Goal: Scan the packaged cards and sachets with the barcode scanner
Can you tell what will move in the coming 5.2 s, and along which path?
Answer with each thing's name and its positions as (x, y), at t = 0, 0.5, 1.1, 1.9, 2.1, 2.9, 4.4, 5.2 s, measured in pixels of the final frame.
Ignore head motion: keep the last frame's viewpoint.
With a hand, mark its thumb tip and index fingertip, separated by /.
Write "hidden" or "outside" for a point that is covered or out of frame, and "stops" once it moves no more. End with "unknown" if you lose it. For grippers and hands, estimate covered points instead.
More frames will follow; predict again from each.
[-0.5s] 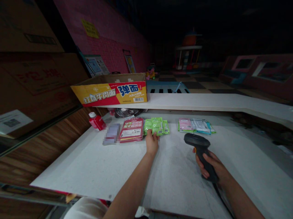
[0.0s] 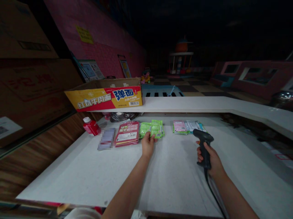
black barcode scanner: (204, 146) (210, 145) (209, 144) (207, 146) (208, 146) (201, 147) (206, 145) (210, 143)
green sachet: (156, 130) (174, 123) (181, 125) (181, 125) (181, 125) (181, 125) (181, 125) hidden
green sachet: (145, 128) (145, 128) (145, 128) (146, 127) (147, 127) (155, 135) (158, 131) (180, 121)
left hand: (155, 135)/(153, 135) (173, 126)/(171, 127) (177, 127)/(177, 131) (149, 131)/(143, 125) (149, 130)/(142, 123) (152, 132)/(151, 132) (155, 134)/(153, 136) (178, 123)/(176, 123)
right hand: (202, 143)/(198, 143) (210, 141)/(204, 142) (210, 140)/(203, 141) (208, 142)/(202, 143) (207, 142)/(202, 143) (201, 144)/(194, 144) (204, 142)/(199, 142) (209, 140)/(204, 141)

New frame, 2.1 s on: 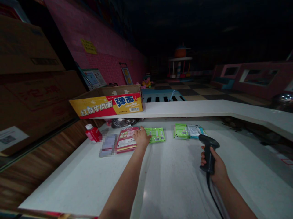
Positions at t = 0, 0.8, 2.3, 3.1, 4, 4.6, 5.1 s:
black barcode scanner: (209, 151) (202, 152) (206, 151) (211, 148) (209, 149) (209, 150) (196, 157)
green sachet: (147, 132) (156, 140) (158, 137) (181, 125) (181, 128) stops
left hand: (150, 136)/(142, 129) (153, 137)/(152, 138) (156, 139)/(154, 142) (178, 128)/(177, 128) (157, 134)/(152, 132) (156, 138)/(151, 136) (152, 141)/(150, 141)
right hand: (208, 147)/(203, 148) (201, 150)/(195, 149) (204, 147)/(199, 147) (210, 145)/(205, 146) (207, 146)/(203, 147) (207, 147)/(202, 147) (195, 157)/(189, 155)

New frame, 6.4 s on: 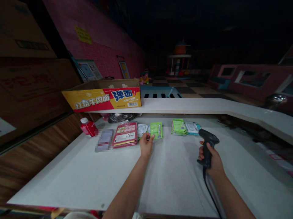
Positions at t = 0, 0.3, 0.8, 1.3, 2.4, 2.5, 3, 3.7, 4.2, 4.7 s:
black barcode scanner: (207, 145) (210, 145) (212, 143) (212, 144) (211, 145) (211, 145) (210, 146) (192, 152) (193, 152) (196, 150)
green sachet: (155, 130) (172, 127) (188, 122) (190, 124) stops
green sachet: (159, 129) (159, 129) (159, 129) (159, 129) (158, 126) (158, 127) (157, 131) (152, 130) (152, 130) (155, 130)
left hand: (154, 135)/(151, 138) (171, 130)/(166, 132) (186, 124)/(186, 123) (187, 130)/(187, 128) (161, 133)/(158, 127) (159, 132)/(152, 126) (158, 136)/(153, 130) (152, 136)/(149, 136) (152, 137)/(150, 136) (154, 137)/(152, 138)
right hand: (205, 143)/(201, 143) (209, 142)/(205, 142) (211, 140)/(207, 141) (211, 140)/(207, 141) (209, 142)/(205, 142) (209, 142)/(205, 143) (208, 143)/(204, 143) (191, 155)/(187, 152) (192, 156)/(187, 153) (194, 149)/(189, 148)

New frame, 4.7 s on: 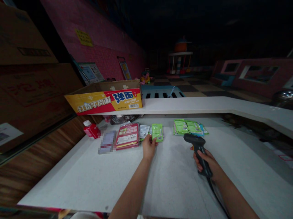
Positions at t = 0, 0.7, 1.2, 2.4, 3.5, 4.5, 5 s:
black barcode scanner: (199, 151) (216, 147) (216, 145) (210, 147) (209, 148) (196, 153) (193, 156)
green sachet: (157, 132) (182, 124) (191, 123) stops
white sachet: (144, 131) (144, 131) (144, 131) (144, 129) (148, 130) (158, 138) (159, 137)
left hand: (156, 138)/(154, 139) (183, 125)/(180, 128) (187, 127)/(186, 126) (153, 135)/(153, 130) (150, 136)/(145, 126) (154, 135)/(153, 136) (157, 136)/(156, 135)
right hand: (197, 151)/(192, 149) (213, 143)/(209, 144) (214, 142)/(209, 142) (207, 144)/(203, 144) (207, 145)/(202, 145) (197, 153)/(191, 152) (193, 158)/(187, 154)

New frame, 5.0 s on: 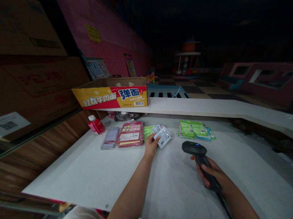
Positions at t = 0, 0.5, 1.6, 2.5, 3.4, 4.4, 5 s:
black barcode scanner: (200, 160) (198, 163) (218, 151) (218, 151) (216, 152) (200, 160) (200, 160)
white sachet: (163, 137) (163, 138) (180, 128) (186, 123) stops
green sachet: (148, 131) (148, 131) (148, 131) (148, 131) (157, 134) stops
left hand: (161, 136)/(160, 135) (161, 137)/(160, 135) (179, 132)/(172, 133) (170, 130)/(170, 129) (156, 138)/(151, 129) (154, 137)/(152, 139) (154, 137)/(153, 139)
right hand: (200, 163)/(192, 158) (197, 169)/(192, 164) (215, 149)/(210, 148) (215, 149)/(210, 147) (213, 150)/(208, 148) (199, 164)/(194, 160) (199, 162)/(193, 158)

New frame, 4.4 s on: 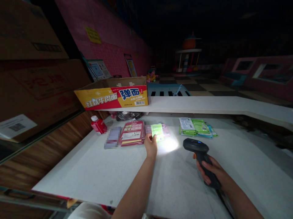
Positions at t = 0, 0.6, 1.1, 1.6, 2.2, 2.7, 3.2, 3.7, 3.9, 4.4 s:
black barcode scanner: (201, 157) (201, 157) (222, 149) (227, 148) (228, 147) (228, 147) (223, 148) (218, 149) (215, 149) (213, 150)
green sachet: (157, 131) (157, 131) (161, 134) (191, 122) (199, 123) (198, 123) stops
white sachet: (158, 127) (158, 127) (158, 127) (158, 127) (158, 127) (158, 127) (156, 127) (157, 128) (158, 128) (163, 135)
left hand: (155, 135)/(154, 137) (155, 135)/(154, 137) (158, 133)/(157, 136) (191, 124)/(188, 125) (195, 122)/(191, 123) (196, 130)/(196, 127) (170, 128)/(169, 125) (159, 133)/(153, 126) (159, 134)/(151, 123) (161, 136)/(158, 134)
right hand: (200, 160)/(195, 157) (200, 159)/(194, 155) (219, 147)/(213, 144) (227, 145)/(220, 144) (228, 144)/(220, 142) (228, 144)/(220, 143) (223, 145)/(216, 144) (217, 147)/(210, 145) (214, 147)/(208, 145) (212, 147)/(206, 146)

